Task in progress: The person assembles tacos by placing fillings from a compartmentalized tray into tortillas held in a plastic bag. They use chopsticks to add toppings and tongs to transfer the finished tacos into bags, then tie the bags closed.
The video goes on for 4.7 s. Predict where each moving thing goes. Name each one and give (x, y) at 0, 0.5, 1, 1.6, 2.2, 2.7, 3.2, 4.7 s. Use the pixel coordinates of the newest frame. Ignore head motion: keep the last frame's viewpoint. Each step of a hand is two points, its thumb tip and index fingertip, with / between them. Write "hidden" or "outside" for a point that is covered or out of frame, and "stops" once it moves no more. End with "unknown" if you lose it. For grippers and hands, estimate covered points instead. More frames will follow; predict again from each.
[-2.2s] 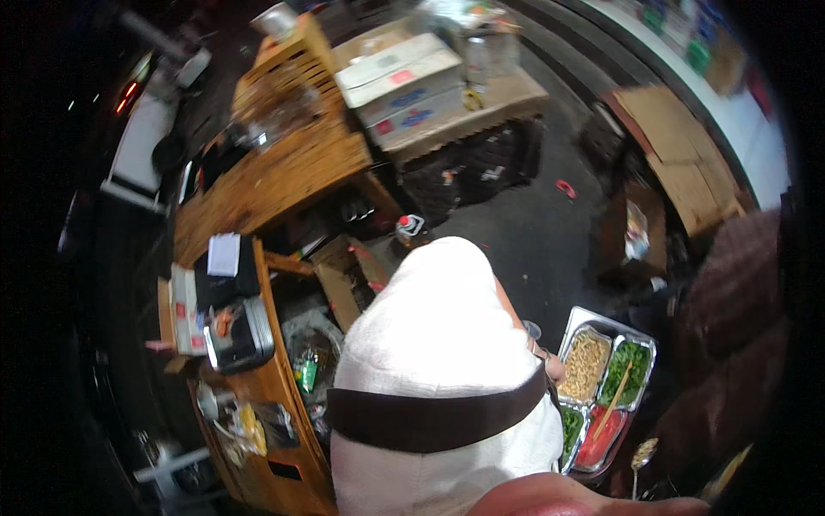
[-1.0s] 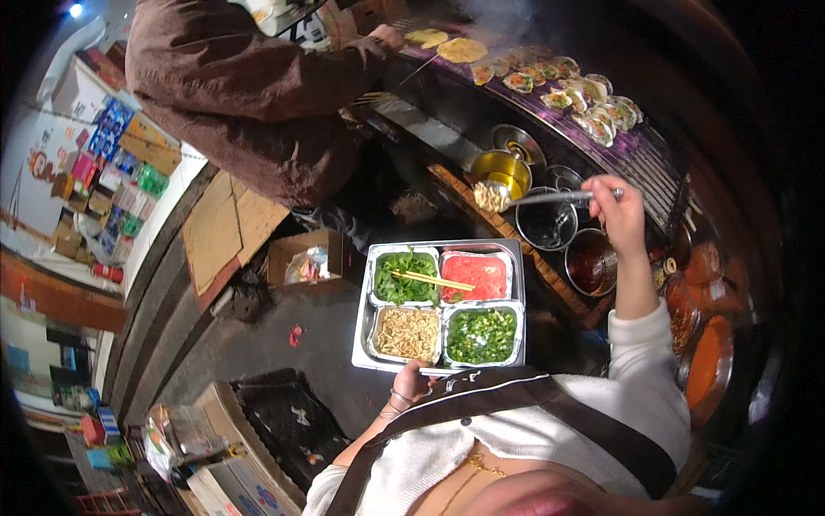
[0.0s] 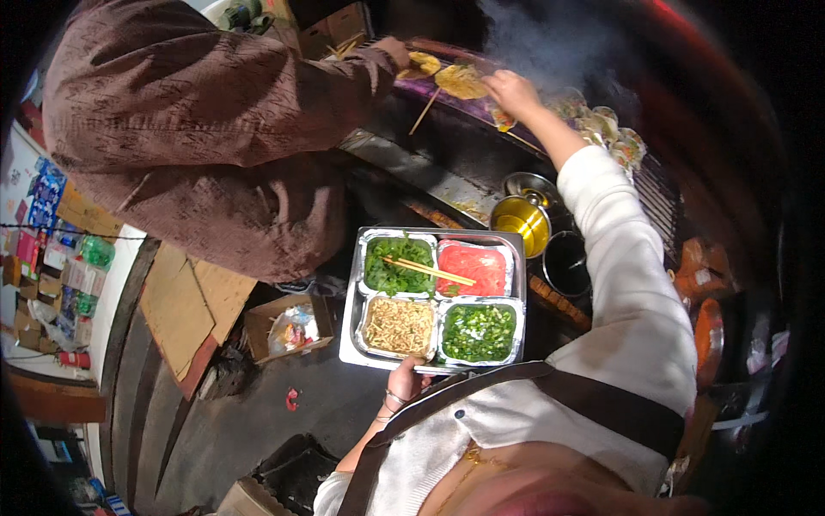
metal tray with four foil compartments of toppings: (434, 298) (439, 296) (439, 301) (442, 307) (445, 327) (446, 324) (405, 298) (388, 296)
long slotted metal spoon: (493, 66) (502, 67) (488, 175) (441, 360) (439, 392) (441, 363) (439, 226) (379, 313)
pair of wooden chopsticks: (429, 271) (435, 269) (436, 270) (439, 278) (448, 297) (451, 295) (399, 270) (369, 267)
left hand: (418, 357)/(426, 363) (422, 353)/(429, 357) (420, 349)/(426, 350) (428, 364)/(433, 368) (443, 368)/(451, 373) (440, 372)/(445, 378) (385, 352)/(390, 354) (361, 349)/(370, 351)
right hand: (487, 86)/(486, 80) (523, 73)/(527, 69) (474, 362)/(468, 354) (492, 385)/(479, 379) (458, 409)/(457, 402) (470, 362)/(466, 353) (497, 201)/(485, 208) (432, 306)/(428, 282)

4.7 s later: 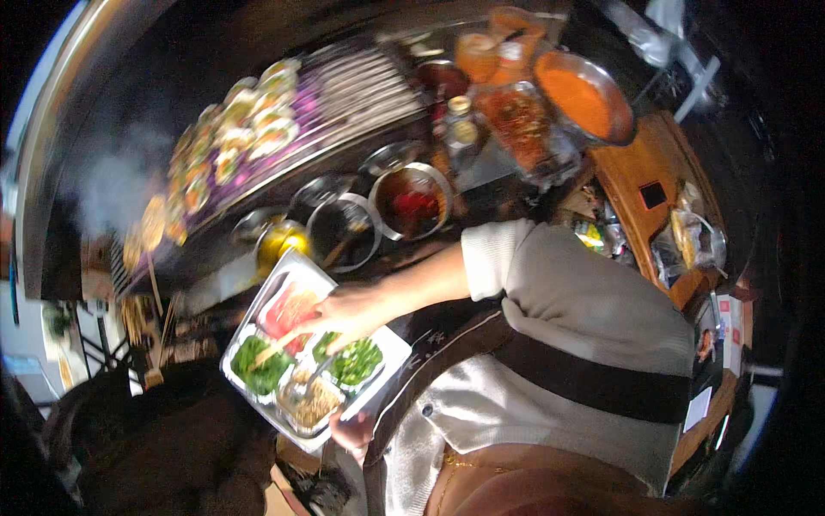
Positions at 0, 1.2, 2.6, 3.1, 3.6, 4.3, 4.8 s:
metal tray with four foil compartments of toppings: (311, 351) (311, 360) (292, 360) (297, 355) (297, 351) (298, 350) (303, 345)
long slotted metal spoon: (318, 370) (323, 378) (313, 379) (313, 373) (314, 369) (317, 368) (334, 348)
pair of wooden chopsticks: (275, 347) (286, 340) (208, 406) (233, 403) (242, 397) (242, 396) (222, 410)
black-handled seasoning ladle: hidden (479, 37) (146, 182) (180, 187) (207, 162) (192, 165) (158, 202)
left hand: (336, 409)/(344, 400) (359, 415)/(364, 409) (346, 412)/(347, 408) (345, 406)/(346, 401) (346, 403)/(346, 398) stops
right hand: (338, 347)/(316, 333) (478, 33)/(482, 37) (152, 173)/(150, 170) (186, 171)/(183, 168) (223, 150)/(214, 147) (205, 154)/(201, 151) (161, 188)/(158, 184)

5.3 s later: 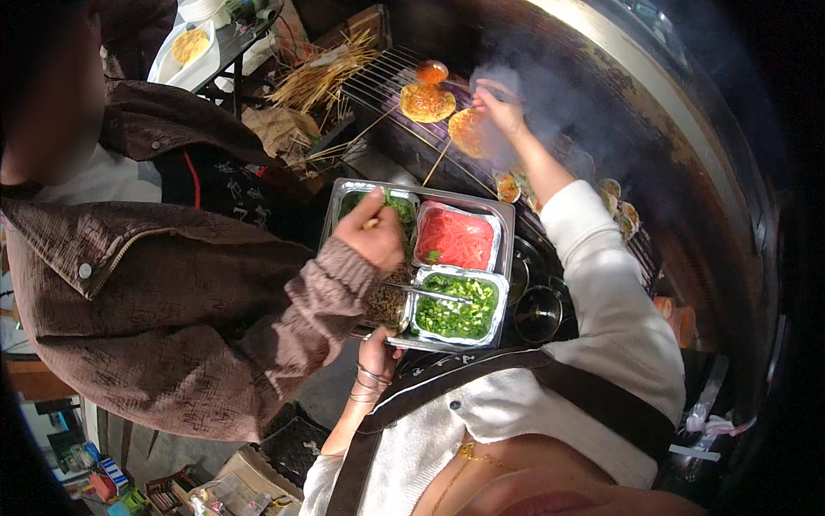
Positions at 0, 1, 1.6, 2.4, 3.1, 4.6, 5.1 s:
metal tray with four foil compartments of toppings: (416, 264) (418, 261) (398, 255) (455, 282) (453, 279) (455, 285) (456, 286)
long slotted metal spoon: (423, 292) (425, 289) (379, 273) (445, 303) stops
pair of wooden chopsticks: (387, 237) (391, 267) stops
black-handled seasoning ladle: (462, 83) (452, 76) (674, 282) hidden hidden hidden hidden
left hand: (389, 329)/(392, 332) (378, 316)/(390, 321) (358, 309)/(365, 317) (424, 343)/(426, 342) stops
right hand: (476, 88)/(473, 83) (465, 74)/(464, 72) (672, 296)/(675, 289) (615, 294)/(615, 281) (589, 331)/(591, 314) (588, 326)/(590, 313) (583, 255)/(581, 247)

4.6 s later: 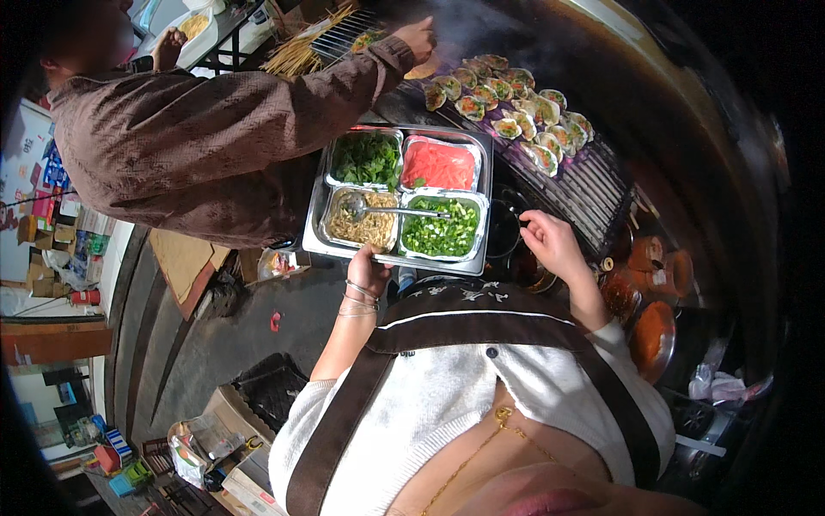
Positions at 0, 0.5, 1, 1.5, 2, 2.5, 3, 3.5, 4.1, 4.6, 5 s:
long slotted metal spoon: (394, 210) (395, 212) (417, 216) (411, 215) (402, 215) stops
pair of wooden chopsticks: (314, 162) (314, 162) (314, 162) (400, 161) (480, 167) (474, 153) (465, 148) (485, 127) (485, 67) (471, 59) (473, 154)
right hand: (525, 231)/(526, 219) (508, 158)/(508, 152) (413, 153)/(415, 128) (448, 162)/(453, 158) (475, 175)/(474, 170) (470, 143)/(474, 150) (461, 140)/(464, 147) (499, 108)/(490, 119) (485, 50)/(480, 57) (465, 50)/(467, 52) (470, 141)/(468, 144)

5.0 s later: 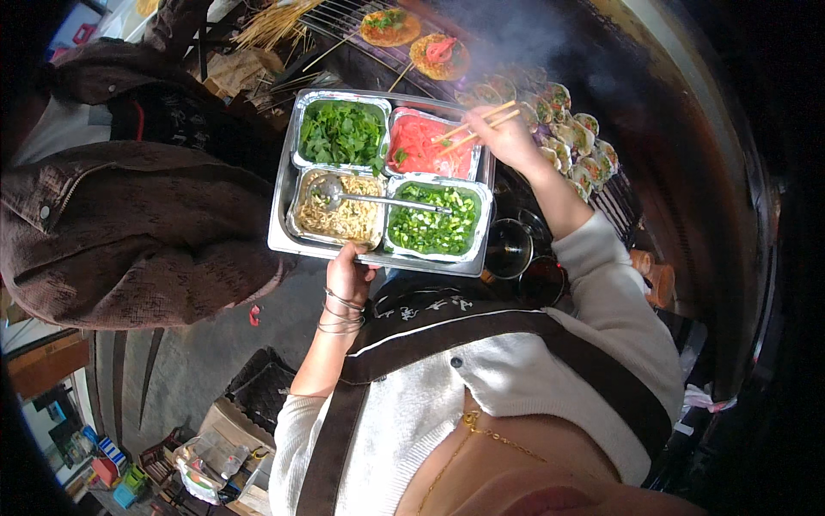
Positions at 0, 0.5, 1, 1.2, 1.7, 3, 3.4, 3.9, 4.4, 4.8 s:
pair of wooden chopsticks: (477, 128) (468, 121) (472, 129) (485, 121) (484, 129) (505, 118) (479, 132) (505, 116) (497, 30) (448, 10)
right hand: (469, 114)/(466, 119) (459, 110)/(457, 116) (465, 117)/(463, 123) (482, 106)/(477, 113) (476, 121)/(473, 123) (513, 99)/(503, 108) (473, 114)/(467, 120) (511, 96)/(501, 106) (500, 19)/(490, 24) outside/(452, 5)

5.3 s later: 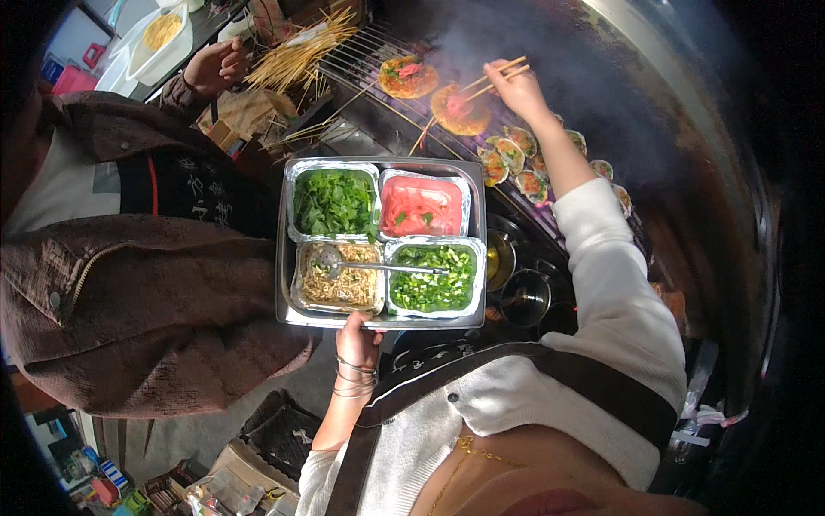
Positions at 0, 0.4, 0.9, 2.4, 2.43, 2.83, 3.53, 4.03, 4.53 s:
metal tray with four foil compartments of toppings: (383, 241) (380, 241) (379, 241) (373, 238) (373, 238) (370, 236) (368, 237) (368, 241) (360, 241)
long slotted metal spoon: (379, 266) (378, 267) (378, 268) (371, 265) stops
pair of wooden chopsticks: (490, 81) (448, 114) hidden (461, 174) (463, 172) (486, 135) (482, 99) (414, 45) (437, 201)
right hand: (479, 73)/(481, 75) (437, 118)/(438, 117) (428, 146)/(427, 141) (451, 163)/(449, 168) (453, 159)/(451, 165) (482, 117)/(473, 129) (490, 75)/(476, 85) (406, 35)/(413, 38) (446, 206)/(437, 203)

